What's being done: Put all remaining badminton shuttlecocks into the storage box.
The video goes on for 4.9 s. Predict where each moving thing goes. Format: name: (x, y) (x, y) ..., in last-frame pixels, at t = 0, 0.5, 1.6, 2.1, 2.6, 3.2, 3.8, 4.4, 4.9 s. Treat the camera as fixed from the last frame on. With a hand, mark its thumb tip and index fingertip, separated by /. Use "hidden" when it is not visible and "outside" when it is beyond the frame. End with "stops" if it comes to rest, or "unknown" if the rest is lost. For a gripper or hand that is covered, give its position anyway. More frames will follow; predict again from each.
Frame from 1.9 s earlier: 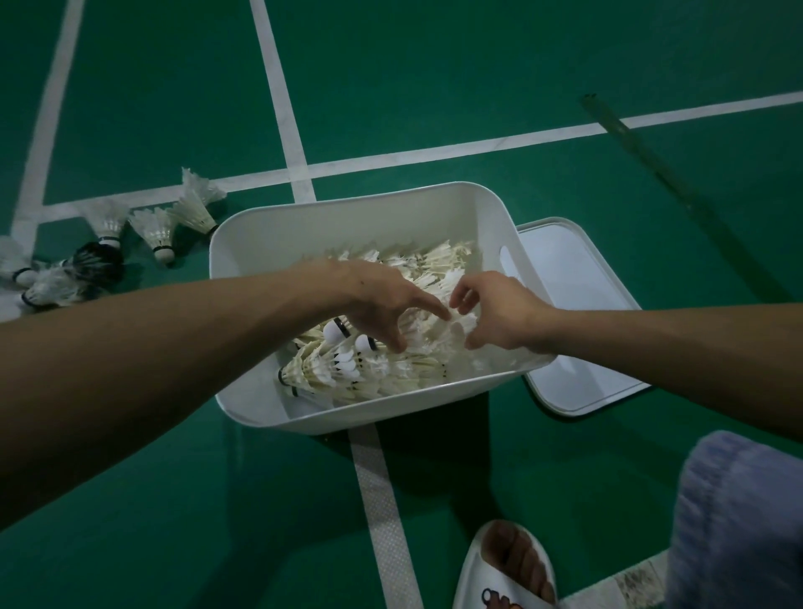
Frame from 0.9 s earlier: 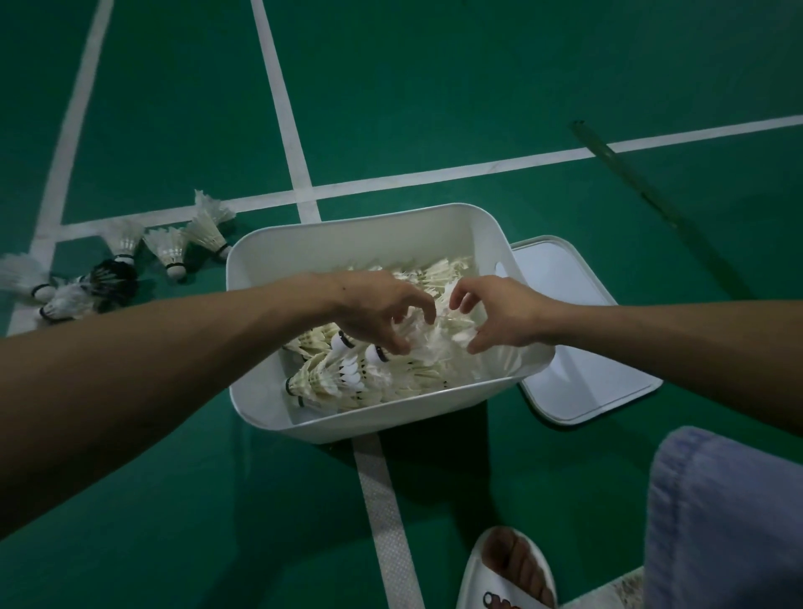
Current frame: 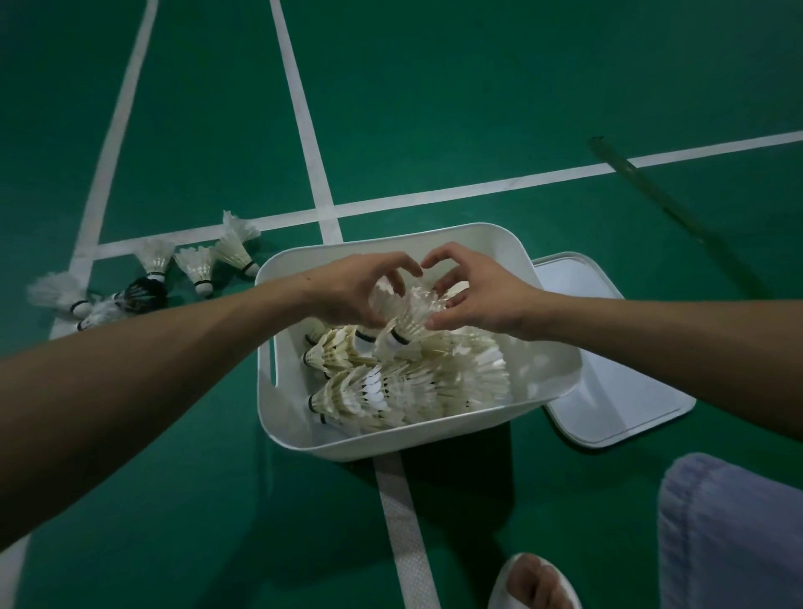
white feather shuttlecock: (380, 314) (307, 257) (280, 267) (288, 255) (312, 265) hidden hidden hidden hidden
white feather shuttlecock: (412, 319) (361, 269) (296, 271) (293, 255) (333, 267) (357, 264) (352, 281) (334, 283) (333, 282)
left hand: (390, 328)/(421, 274) (309, 288)/(311, 236) (279, 290)/(286, 247) (289, 278)/(289, 240) (326, 291)/(311, 246) (325, 294)/(326, 284) (328, 298)/(327, 264) (322, 295)/(314, 282) (327, 292)/(318, 264)
right hand: (424, 327)/(418, 268) (373, 284)/(365, 244) (309, 319)/(306, 264) (324, 312)/(327, 255) (340, 298)/(348, 247) (361, 291)/(374, 243) (359, 307)/(367, 260) (338, 303)/(343, 265) (338, 302)/(347, 252)

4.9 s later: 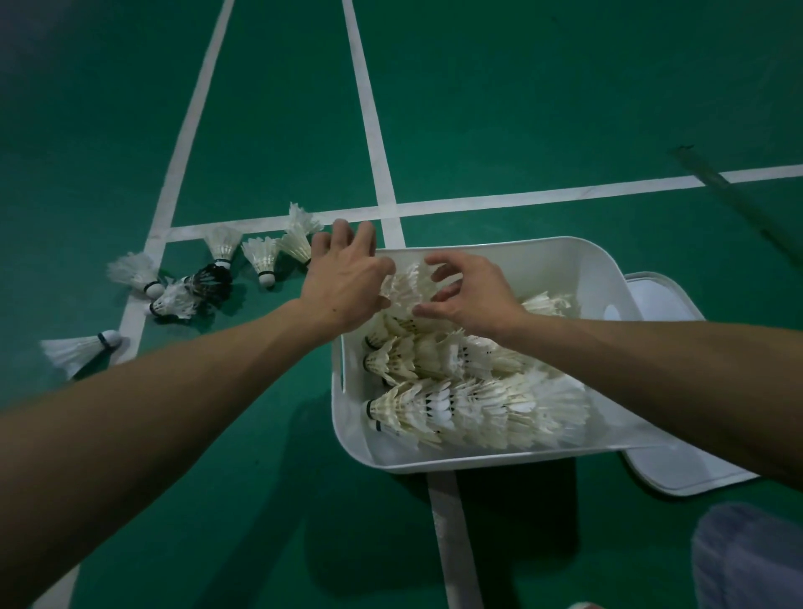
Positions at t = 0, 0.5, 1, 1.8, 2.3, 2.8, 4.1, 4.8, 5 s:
white feather shuttlecock: (406, 288) (409, 291) (393, 287) (378, 293) hidden hidden hidden hidden hidden
white feather shuttlecock: hidden hidden hidden hidden outside (3, 494) (68, 383) (360, 312) (390, 337)
white feather shuttlecock: (79, 352) (79, 352) (79, 352) (79, 352) (79, 352) (79, 352) (95, 355) (334, 260) hidden
white feather shuttlecock: (173, 300) (173, 300) (173, 300) (173, 300) (173, 300) (173, 300) (175, 305) (454, 264) (433, 274)
left hand: (398, 298)/(391, 267) (403, 296)/(388, 274) (386, 306)/(375, 255) (360, 307)/(352, 259) (171, 386)/(178, 330) (39, 517)/(46, 463) (125, 367)/(112, 351) (386, 320)/(381, 285) (400, 355)/(394, 325)
right hand: (411, 310)/(422, 258) (415, 318)/(425, 270) (412, 316)/(415, 264) (388, 318)/(393, 268) (197, 370)/(196, 309) (109, 414)/(114, 368) (177, 308)/(172, 299) (447, 280)/(436, 252) (430, 287)/(422, 247)

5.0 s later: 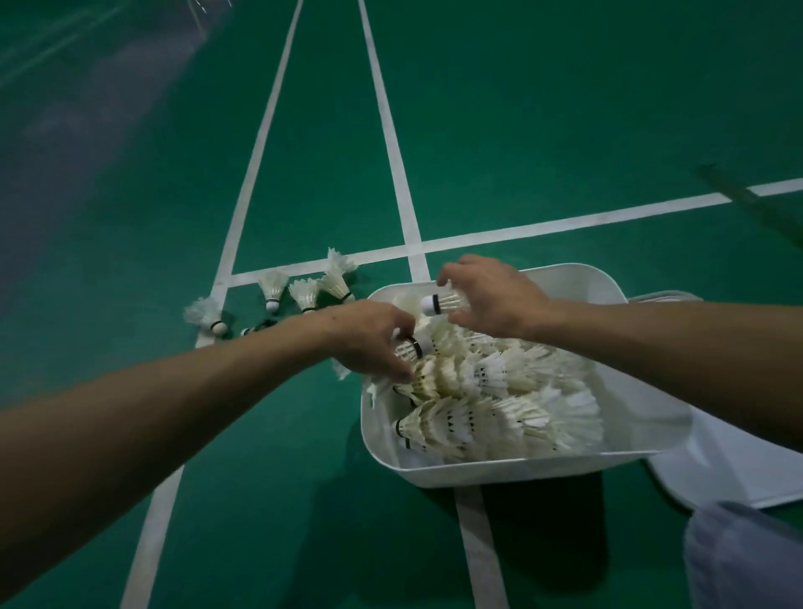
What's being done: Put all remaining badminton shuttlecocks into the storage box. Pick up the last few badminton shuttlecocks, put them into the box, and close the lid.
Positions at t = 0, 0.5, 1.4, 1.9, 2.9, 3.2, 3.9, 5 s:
white feather shuttlecock: (401, 354) (397, 338) (422, 339) (428, 340) (425, 336) (426, 339) (485, 324) (521, 314)
white feather shuttlecock: (447, 303) (441, 312) (467, 320) (455, 317) (460, 329) (461, 325) (463, 317) (463, 317)
left hand: (417, 373)/(413, 348) (411, 360)/(406, 336) (429, 367)/(421, 339) (436, 362)/(431, 336) (436, 357)/(443, 337) (448, 344)/(444, 332) (430, 351)/(432, 326) (414, 348)/(435, 324)
right hand: (444, 314)/(436, 280) (436, 320)/(433, 295) (459, 335)/(453, 303) (456, 335)/(449, 302) (440, 358)/(441, 326) (441, 343)/(442, 311) (510, 335)/(484, 297) (510, 318)/(524, 302)

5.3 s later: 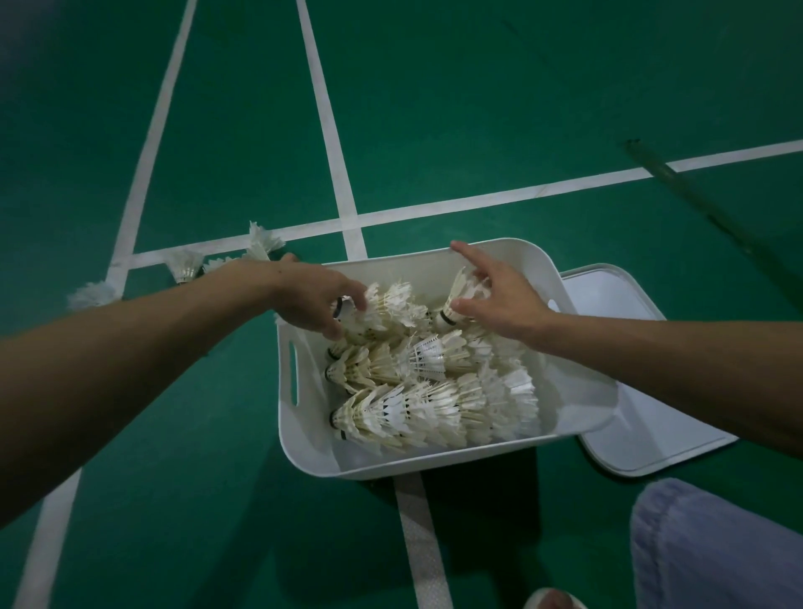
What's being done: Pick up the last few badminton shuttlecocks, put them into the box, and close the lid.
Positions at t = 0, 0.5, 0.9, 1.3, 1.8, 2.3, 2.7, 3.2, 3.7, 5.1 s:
white feather shuttlecock: (463, 299) (451, 301) (435, 294) (423, 295) (419, 292) (420, 294) (417, 298) (417, 298) hidden (435, 291)
white feather shuttlecock: (338, 306) (338, 308) (338, 306) (336, 309) (344, 310) (341, 310) (343, 312) (343, 294) (420, 296) (494, 285)
left hand: (342, 335)/(365, 308) (341, 334)/(366, 308) (339, 333)/(366, 307) (333, 330)/(366, 307) (337, 321)/(401, 289) (334, 320)/(394, 294) (338, 322)/(395, 299) (344, 316)/(392, 280) (423, 308)/(418, 291) (403, 330)/(443, 277)
right hand: (452, 301)/(455, 235) (445, 310)/(449, 276) (430, 304)/(436, 271) (412, 306)/(420, 273) (408, 304)/(415, 270) (416, 307)/(420, 274) (417, 309)/(417, 278) (415, 306)/(416, 273) (433, 325)/(425, 273) (506, 300)/(486, 271)

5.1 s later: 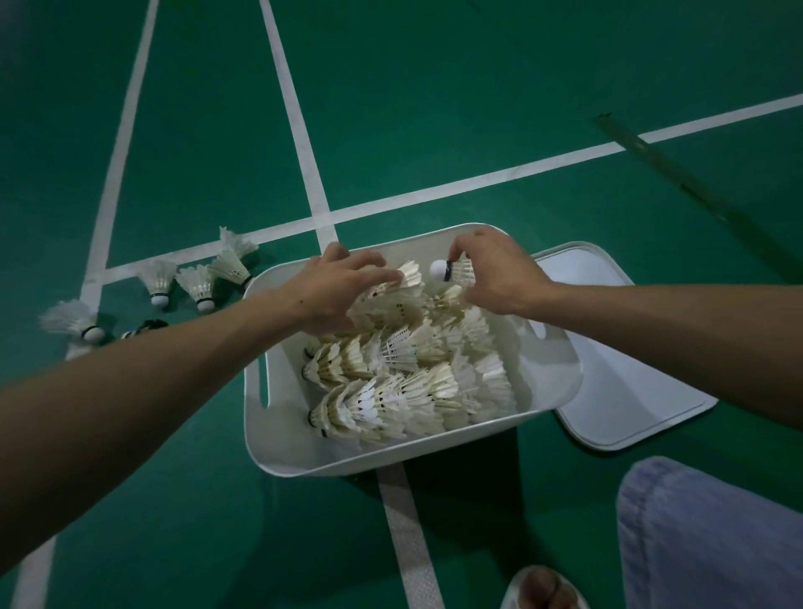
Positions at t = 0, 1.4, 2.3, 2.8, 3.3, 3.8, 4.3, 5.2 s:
white feather shuttlecock: (399, 281) (405, 286) (397, 292) (390, 291) (396, 291) (384, 291) stops
white feather shuttlecock: (459, 271) (435, 282) (425, 284) (416, 285) (420, 286) (411, 282) stops
left hand: (371, 323)/(407, 267) (366, 318)/(408, 268) (362, 316)/(406, 270) (365, 316)/(399, 270) (374, 313)/(403, 266) (358, 301)/(379, 248) (164, 308)/(161, 248) (154, 373)/(184, 300)
right hand: (472, 285)/(450, 258) (432, 298)/(429, 267) (434, 314)/(421, 259) (427, 304)/(418, 274) (431, 319)/(423, 249) (416, 302)/(420, 246) (194, 303)/(198, 237) (195, 302)/(191, 264)

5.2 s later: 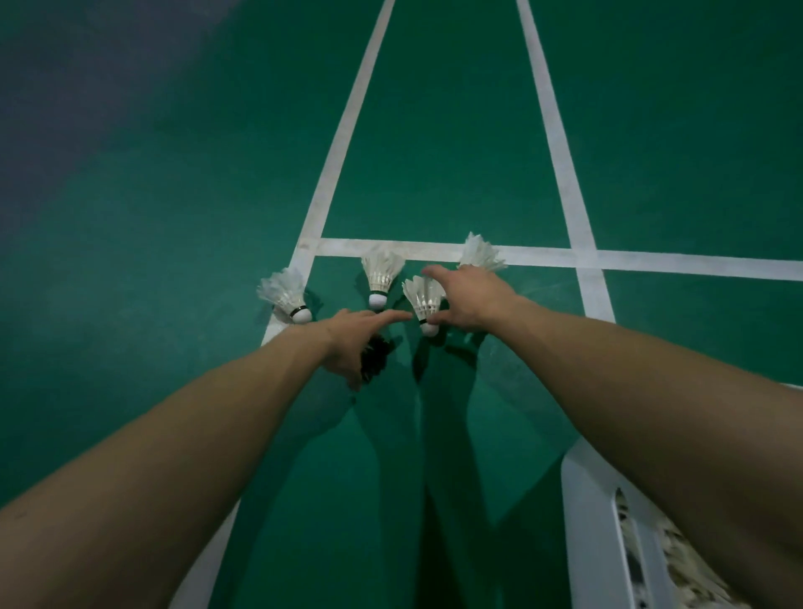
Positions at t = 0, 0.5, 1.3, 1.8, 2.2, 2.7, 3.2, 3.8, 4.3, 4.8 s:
black feather shuttlecock: (373, 357) (366, 328) (422, 313) (501, 292) outside outside outside outside outside outside
white feather shuttlecock: (425, 303) (397, 347) (418, 340) (507, 286) outside (667, 479) (620, 505) (619, 520) (619, 517) (633, 524)
white feather shuttlecock: (474, 286) (455, 361) (476, 337) (627, 275) outside (713, 537) (662, 535) (684, 530) (654, 522) (648, 501)
left hand: (357, 394)/(409, 312) (397, 334)/(377, 285) (416, 365)/(417, 311) (494, 345)/(536, 242) outside (691, 574)/(802, 458) (634, 584)/(738, 483) (632, 606)/(732, 507) outside/(733, 507) outside/(763, 523)
right hand: (422, 321)/(425, 269) (409, 355)/(417, 344) (472, 333)/(471, 313) (651, 306)/(637, 243) outside outside/(746, 510) outside/(675, 517) (713, 600)/(754, 523) outside/(703, 500) (679, 586)/(668, 483)

